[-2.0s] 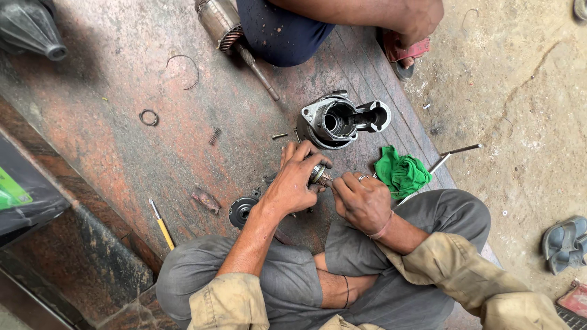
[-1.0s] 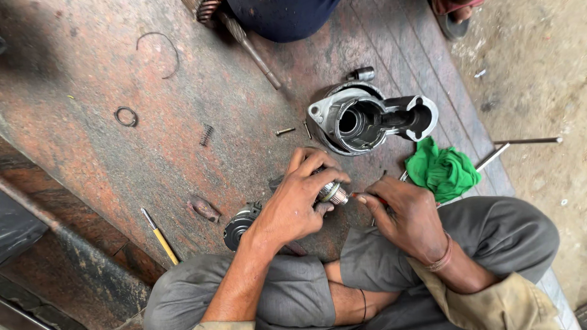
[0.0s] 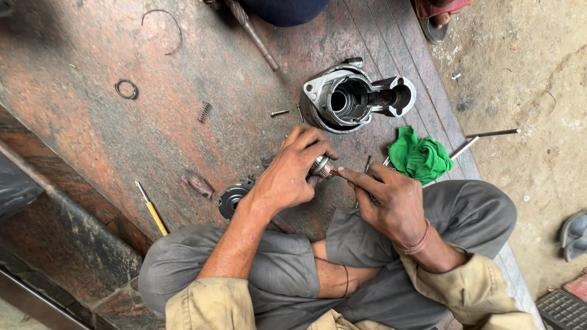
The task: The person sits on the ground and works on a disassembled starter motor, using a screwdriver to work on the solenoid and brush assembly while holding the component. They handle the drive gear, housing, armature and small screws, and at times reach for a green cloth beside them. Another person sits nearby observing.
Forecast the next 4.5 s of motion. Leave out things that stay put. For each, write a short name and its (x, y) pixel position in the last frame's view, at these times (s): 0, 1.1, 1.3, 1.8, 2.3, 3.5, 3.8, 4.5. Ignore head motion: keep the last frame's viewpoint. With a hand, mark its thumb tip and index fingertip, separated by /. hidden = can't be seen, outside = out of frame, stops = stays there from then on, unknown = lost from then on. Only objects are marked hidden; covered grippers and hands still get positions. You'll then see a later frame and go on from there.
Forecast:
metal starter drive gear: (322, 167) (325, 161) (325, 161) (324, 159) (322, 156) (326, 155) stops
left hand: (317, 179)/(331, 156) (320, 172)/(332, 151) (316, 172)/(331, 150) (318, 171)/(332, 148) (322, 166)/(330, 147) (322, 167)/(333, 143) (323, 163)/(332, 142) (317, 166)/(331, 142)
right hand: (356, 187)/(340, 171) (351, 190)/(335, 168) (356, 192)/(339, 171) (351, 185)/(339, 167) (344, 178)/(334, 162) (351, 180)/(341, 166) (343, 172)/(336, 160) (350, 185)/(336, 162)

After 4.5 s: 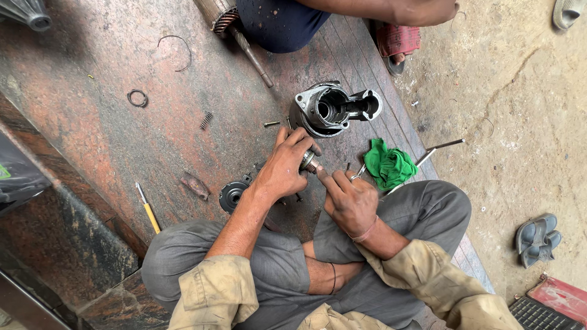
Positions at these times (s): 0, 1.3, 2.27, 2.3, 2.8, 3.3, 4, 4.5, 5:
right hand: (332, 190)/(319, 169) (333, 179)/(328, 167) (334, 190)/(323, 170) (336, 192)/(324, 171) (335, 182)/(329, 169) (336, 184)/(327, 169) (330, 182)/(320, 167) (335, 182)/(323, 166) (337, 177)/(330, 165)

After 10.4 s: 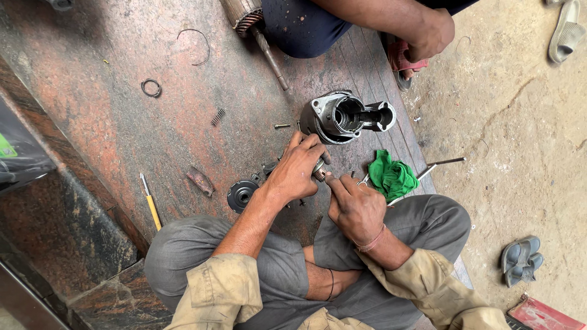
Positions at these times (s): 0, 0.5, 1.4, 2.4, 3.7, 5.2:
metal starter drive gear: (320, 171) (319, 168) (319, 167) (316, 168) (306, 158) (304, 163)
small red-handled screwdriver: hidden hidden hidden hidden (342, 176) (326, 174)
left hand: (321, 179)/(324, 160) (319, 176)/(323, 160) (315, 175)/(323, 158) (314, 174)/(321, 159) (316, 166)/(317, 149) (297, 176)/(323, 154)
right hand: (333, 193)/(328, 177) (333, 186)/(325, 172) (333, 184)/(326, 172) (331, 184)/(325, 173) (329, 169)/(330, 157) (325, 172)/(314, 157)

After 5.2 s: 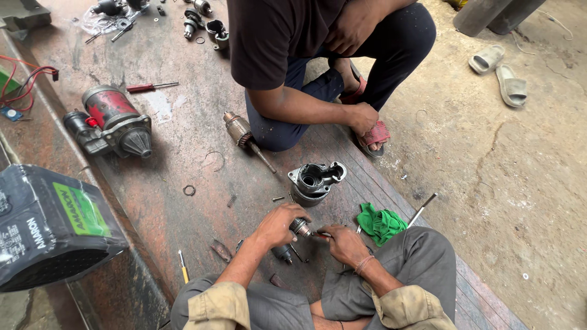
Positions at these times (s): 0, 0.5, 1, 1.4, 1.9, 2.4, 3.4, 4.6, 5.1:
metal starter drive gear: (300, 227) (305, 230) (315, 237) (321, 243) (323, 244) (323, 244) (323, 242) stops
small red-handled screwdriver: (325, 237) (333, 231) (339, 233) (345, 242) (345, 243) (339, 246) stops
left hand: (297, 239)/(313, 217) (297, 234)/(312, 218) (313, 255)/(317, 223) (315, 248)/(320, 227) (315, 250)/(321, 228) (324, 250)/(325, 235) (321, 247)/(323, 235) stops
right hand: (323, 234)/(312, 224) (326, 231)/(324, 224) (338, 237)/(334, 229) (334, 246)/(342, 239) (331, 246)/(338, 240) (330, 246)/(335, 245) (331, 251)/(339, 252) (329, 248)/(334, 248) (330, 249)/(339, 250)

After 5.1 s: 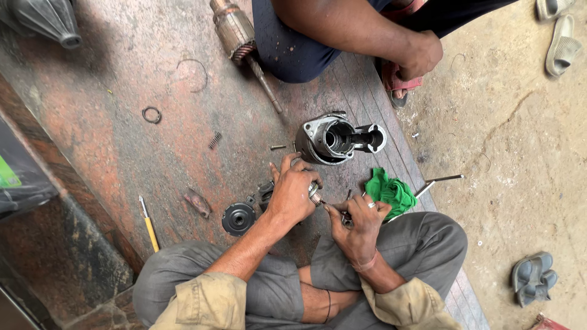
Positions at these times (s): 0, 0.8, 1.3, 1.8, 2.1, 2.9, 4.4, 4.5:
left hand: (317, 199)/(318, 186) (316, 201)/(317, 189) (317, 201)/(317, 188) (317, 200)/(316, 188) (313, 202)/(316, 190) (308, 204)/(316, 192) (309, 193)/(311, 183) (302, 194)/(311, 183)
right hand: (327, 209)/(338, 213) (327, 204)/(337, 205) (323, 202)/(334, 206) (324, 204)/(333, 204) (325, 209)/(333, 209) (324, 215)/(330, 215) (324, 205)/(333, 203) (334, 200)/(345, 194)

